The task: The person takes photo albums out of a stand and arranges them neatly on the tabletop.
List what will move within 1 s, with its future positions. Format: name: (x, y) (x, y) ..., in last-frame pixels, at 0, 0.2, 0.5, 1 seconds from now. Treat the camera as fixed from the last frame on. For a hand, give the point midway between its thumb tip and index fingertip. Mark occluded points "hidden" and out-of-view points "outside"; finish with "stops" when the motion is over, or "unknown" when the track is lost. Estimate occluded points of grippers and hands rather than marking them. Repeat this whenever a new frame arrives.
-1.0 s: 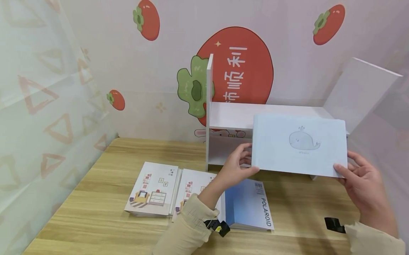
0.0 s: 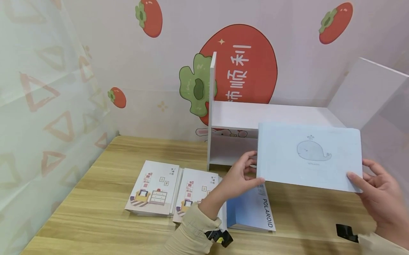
light blue whale photo album: (309, 157) (312, 159) (317, 163) (318, 170)
left hand: (263, 166) (266, 169) (270, 173) (271, 176)
right hand: (354, 169) (358, 168) (362, 171) (365, 176)

